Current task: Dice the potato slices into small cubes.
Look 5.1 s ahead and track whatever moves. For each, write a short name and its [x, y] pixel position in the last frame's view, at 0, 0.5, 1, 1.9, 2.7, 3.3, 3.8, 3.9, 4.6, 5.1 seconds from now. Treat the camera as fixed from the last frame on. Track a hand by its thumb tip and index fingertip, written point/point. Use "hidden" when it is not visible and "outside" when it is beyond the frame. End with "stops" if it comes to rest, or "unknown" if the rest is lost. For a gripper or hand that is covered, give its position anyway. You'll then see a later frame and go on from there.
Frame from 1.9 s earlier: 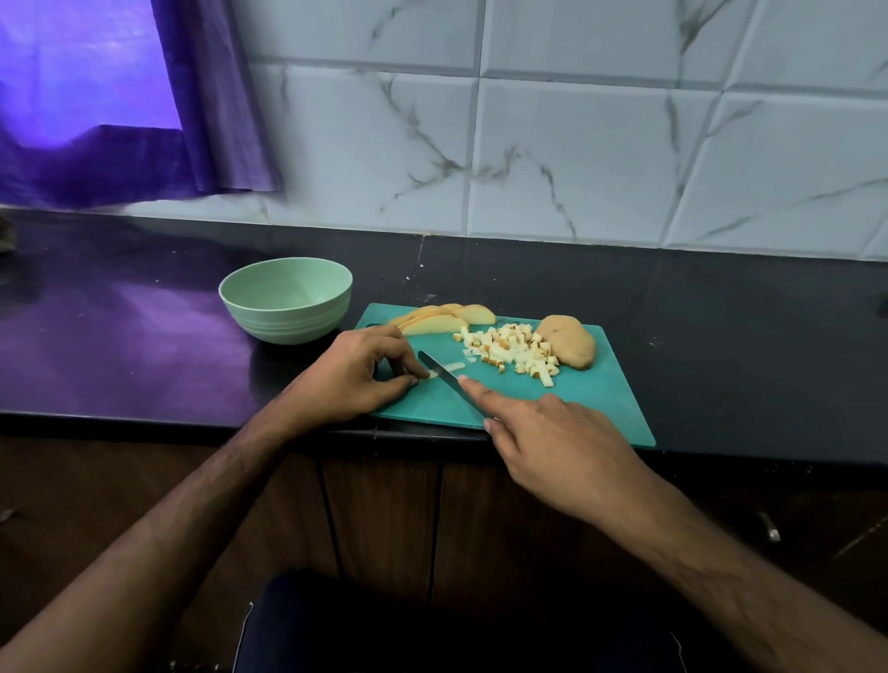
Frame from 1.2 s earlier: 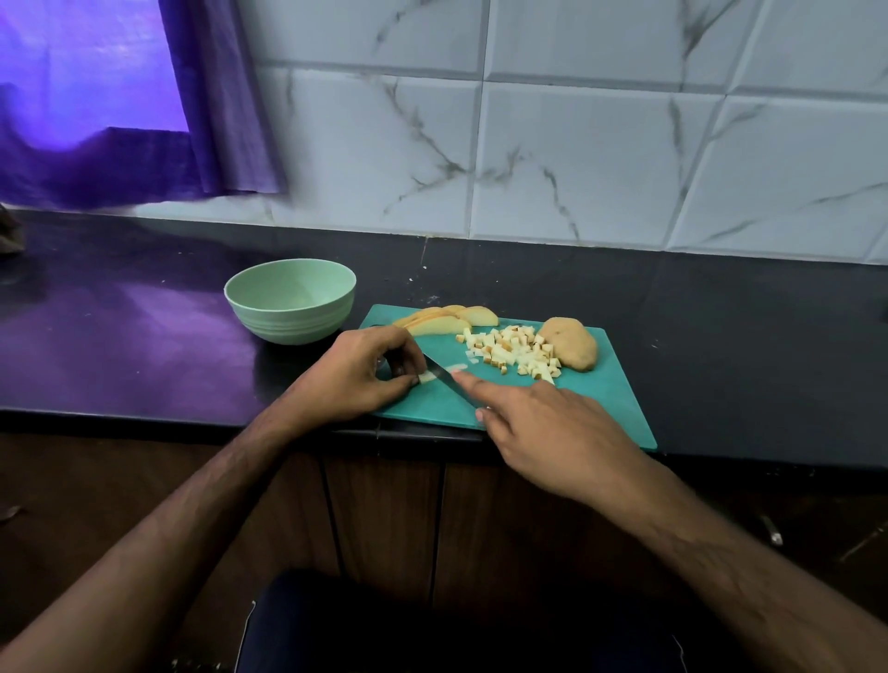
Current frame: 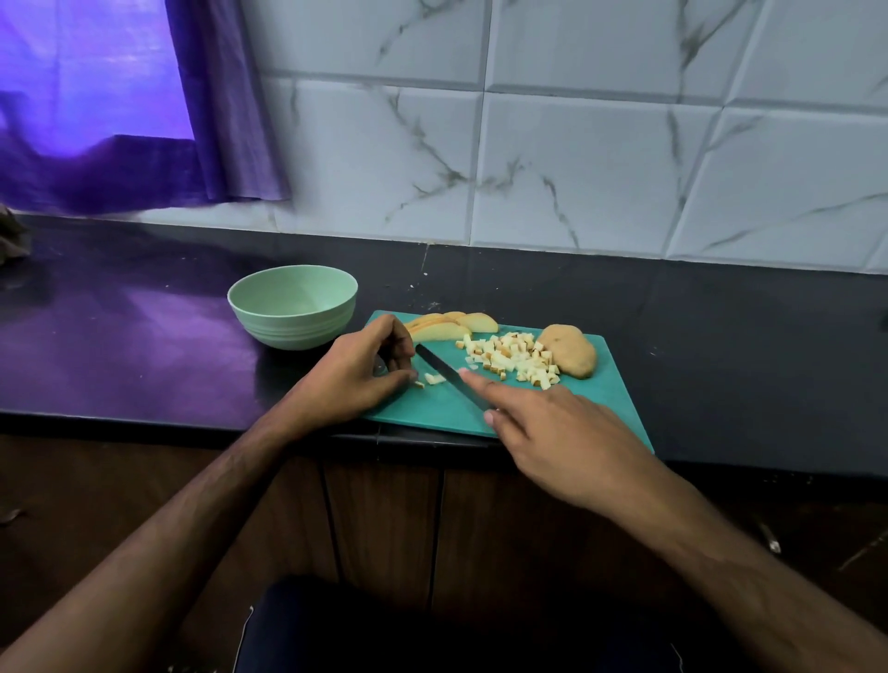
black-handled kitchen knife: [472, 394] [471, 391] [571, 369] [546, 329] [546, 331] [546, 331] [547, 332] [547, 332] [538, 337] [517, 380]
short potato strip: [438, 377] [466, 366] hidden hidden hidden hidden hidden hidden hidden hidden
potato slice with skin: [433, 321] [433, 321] [433, 321] [445, 315] [450, 315] [448, 315] [450, 320] [451, 321] [431, 376] [453, 377]
left hand: [415, 374]/[407, 354] [395, 356]/[408, 344] [410, 364]/[417, 351] [435, 331]/[435, 315] [439, 329]/[432, 314] [442, 334]/[428, 328] [435, 332]/[434, 320] [437, 328]/[435, 323] [397, 366]/[432, 357] [450, 383]/[433, 367]
right hand: [484, 401]/[456, 353] [491, 408]/[467, 353] [577, 351]/[548, 320] [548, 327]/[539, 287] [549, 329]/[539, 288] [551, 329]/[541, 288] [551, 329]/[541, 288] [551, 329]/[541, 288] [543, 331]/[532, 291] [516, 375]/[490, 337]

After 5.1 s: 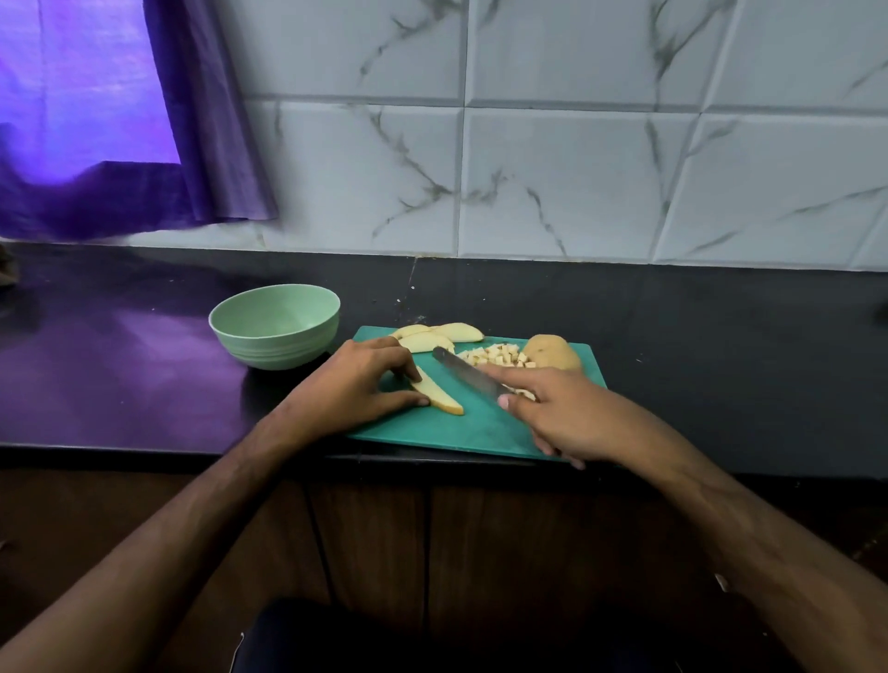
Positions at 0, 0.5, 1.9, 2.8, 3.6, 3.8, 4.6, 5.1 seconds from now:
black-handled kitchen knife: [498, 393] [476, 394] [498, 429] [469, 411] [454, 392] [451, 401] [486, 409] [511, 404]
left hand: [432, 398]/[417, 382] [427, 396]/[415, 384] [426, 392]/[408, 387] [422, 391]/[410, 386] [416, 392]/[407, 383] stops
right hand: [497, 389]/[471, 350] [476, 389]/[447, 356] [503, 435]/[471, 389] [498, 437]/[471, 376] [463, 387]/[431, 360] [455, 396]/[427, 363] [501, 416]/[473, 370] [513, 408]/[478, 361]

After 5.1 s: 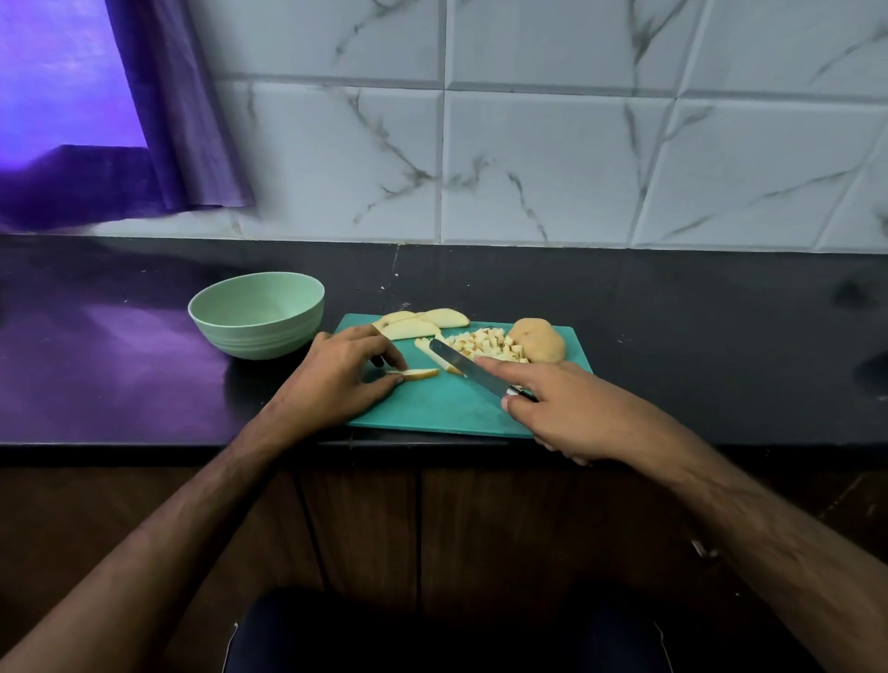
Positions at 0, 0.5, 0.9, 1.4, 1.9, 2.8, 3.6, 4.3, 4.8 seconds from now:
black-handled kitchen knife: [499, 386] [494, 396] [490, 399] [479, 403] [468, 400] [451, 392] [448, 396] [435, 405] [433, 397]
potato slice with skin: [415, 373] [411, 372] [414, 373] [413, 373] [412, 373] [408, 375] [401, 377] [398, 377] [393, 378]
left hand: [401, 379]/[402, 371] [392, 379]/[409, 361] [403, 383]/[408, 373] [401, 383]/[408, 372] [403, 383]/[407, 371] [394, 385]/[397, 379] [398, 383]/[391, 375] [385, 385]/[388, 382] [383, 383]/[375, 365]
right hand: [501, 389]/[465, 345] [498, 396]/[461, 354] [491, 406]/[459, 363] [481, 409]/[455, 358] [472, 407]/[447, 357] [455, 392]/[432, 347] [454, 401]/[432, 349] [443, 416]/[420, 359] [438, 399]/[416, 348]

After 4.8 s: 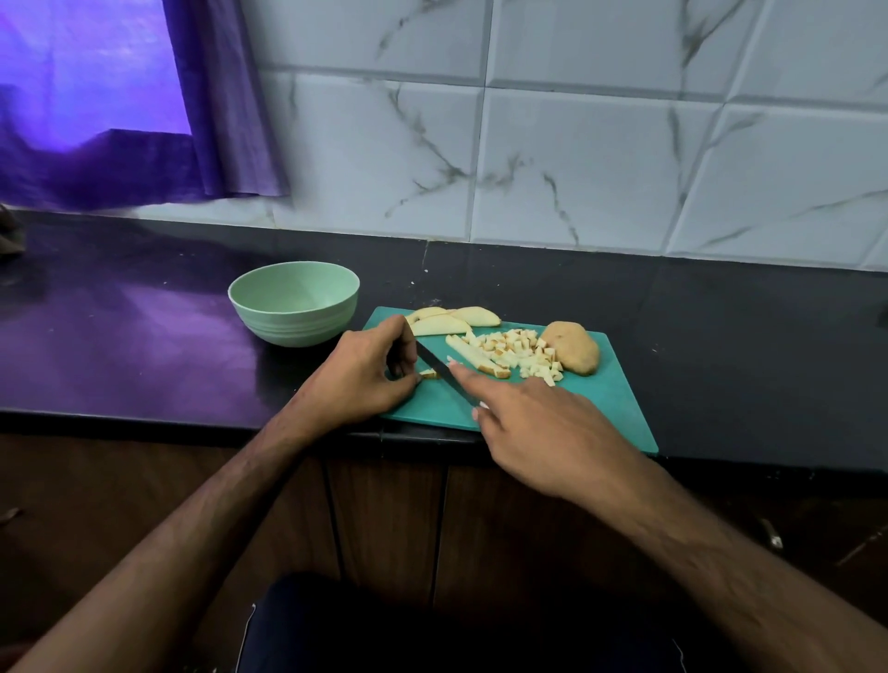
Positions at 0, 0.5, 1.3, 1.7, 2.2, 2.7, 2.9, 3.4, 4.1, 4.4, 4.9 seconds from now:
black-handled kitchen knife: [468, 394] [459, 386] [478, 417] [528, 413] [610, 325] [603, 330] stops
potato slice with skin: [426, 373] [426, 371] [440, 369] [447, 367] [439, 367] [456, 365] [463, 364] [498, 380] [551, 385] stops
long potato strip: [473, 354] [473, 354] [473, 354] [473, 354] [473, 354] [473, 354] [473, 354] [473, 354] [473, 354] [473, 354] [495, 365]
left hand: [415, 377]/[409, 359] [418, 376]/[401, 359] [416, 374]/[441, 359] [418, 376]/[435, 373] [420, 370]/[439, 355] [449, 376]/[465, 359] [461, 374]/[467, 355] [498, 392]/[504, 374] [496, 340]/[508, 335] [460, 381]/[477, 378] [528, 374]/[529, 360]
right hand: [473, 397]/[453, 345] [463, 384]/[440, 338] [487, 427]/[453, 371] [535, 417]/[490, 380] [610, 328]/[607, 278] [607, 333]/[602, 281] [606, 333]/[604, 281] [605, 336]/[601, 284] stops

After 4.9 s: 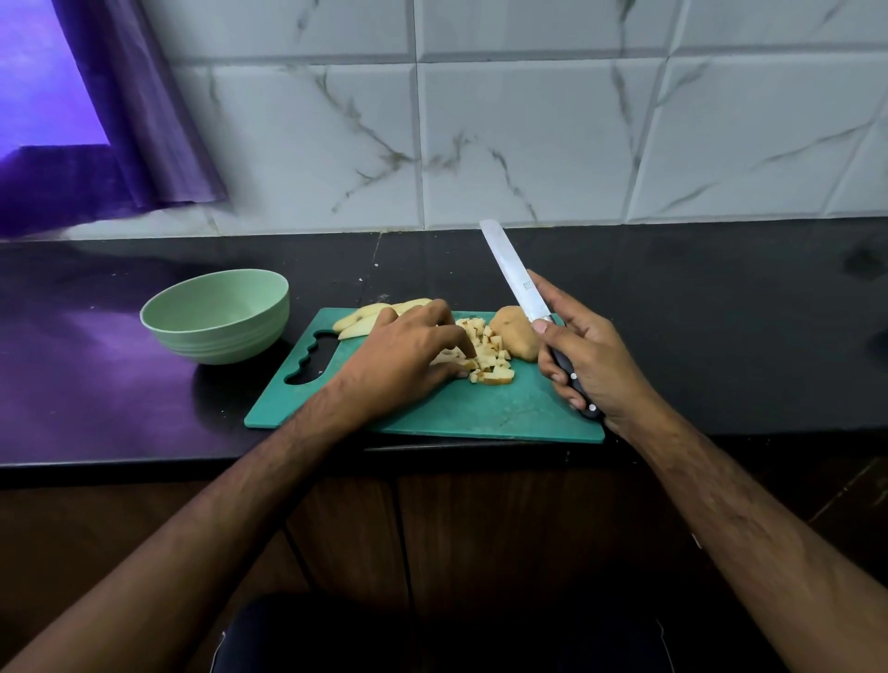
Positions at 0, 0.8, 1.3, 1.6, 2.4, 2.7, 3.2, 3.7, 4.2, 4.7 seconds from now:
black-handled kitchen knife: [538, 315] [533, 319] [482, 402] [477, 386] [463, 385] [468, 364] [476, 386] [476, 396] [464, 402] [456, 403]
long potato strip: [447, 358] [396, 350] [387, 354] [387, 351] [373, 341] [383, 360] [396, 372] [389, 374] stops
left hand: [471, 366]/[473, 351] [367, 352]/[347, 337] [355, 370]/[361, 358] [354, 369]/[362, 356] [329, 352]/[339, 342] [340, 362]/[347, 351] [362, 388]/[378, 373] [343, 393]/[379, 380] stops
right hand: [541, 320]/[532, 266] [535, 325]/[523, 269] [482, 408]/[436, 372] [472, 390]/[433, 353] [460, 388]/[428, 348] [470, 365]/[440, 327] [479, 389]/[444, 341] [477, 397]/[445, 351] [469, 405]/[435, 355] [459, 403]/[428, 353]

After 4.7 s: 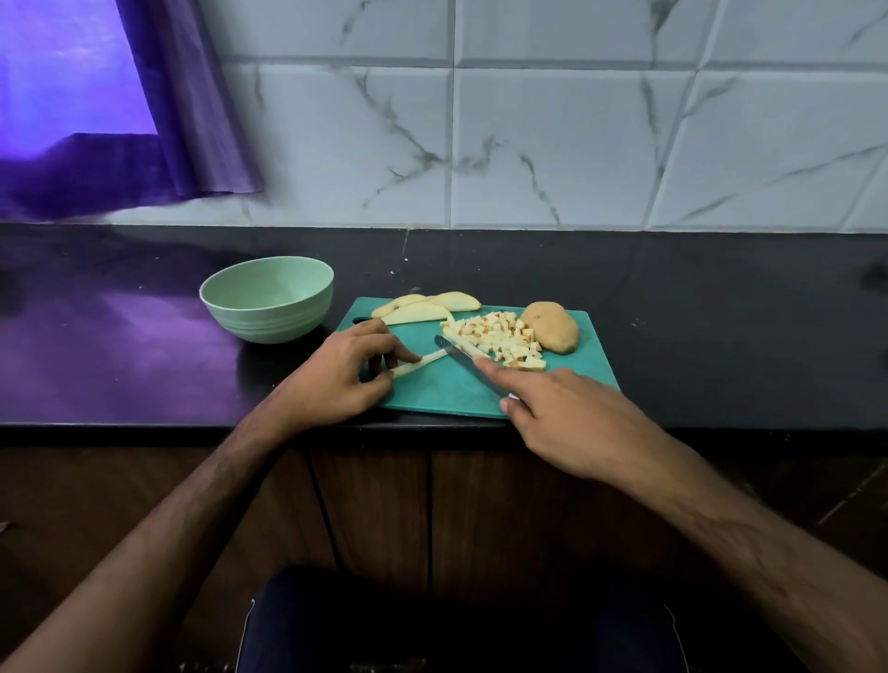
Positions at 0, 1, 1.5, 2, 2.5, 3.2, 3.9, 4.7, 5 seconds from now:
black-handled kitchen knife: [495, 387] [481, 386] [479, 391] [469, 391] [461, 391] [449, 390] [455, 375] [443, 397] [446, 380]
left hand: [388, 375]/[419, 364] [389, 379]/[419, 365] [392, 380]/[419, 367] [389, 379]/[412, 368] [387, 380]/[398, 370] stops
right hand: [499, 387]/[470, 340] [488, 387]/[459, 341] [483, 394]/[454, 344] [472, 397]/[447, 344] [464, 397]/[439, 343] [454, 393]/[429, 343] [461, 374]/[435, 325] [451, 401]/[428, 344] [450, 382]/[425, 332]

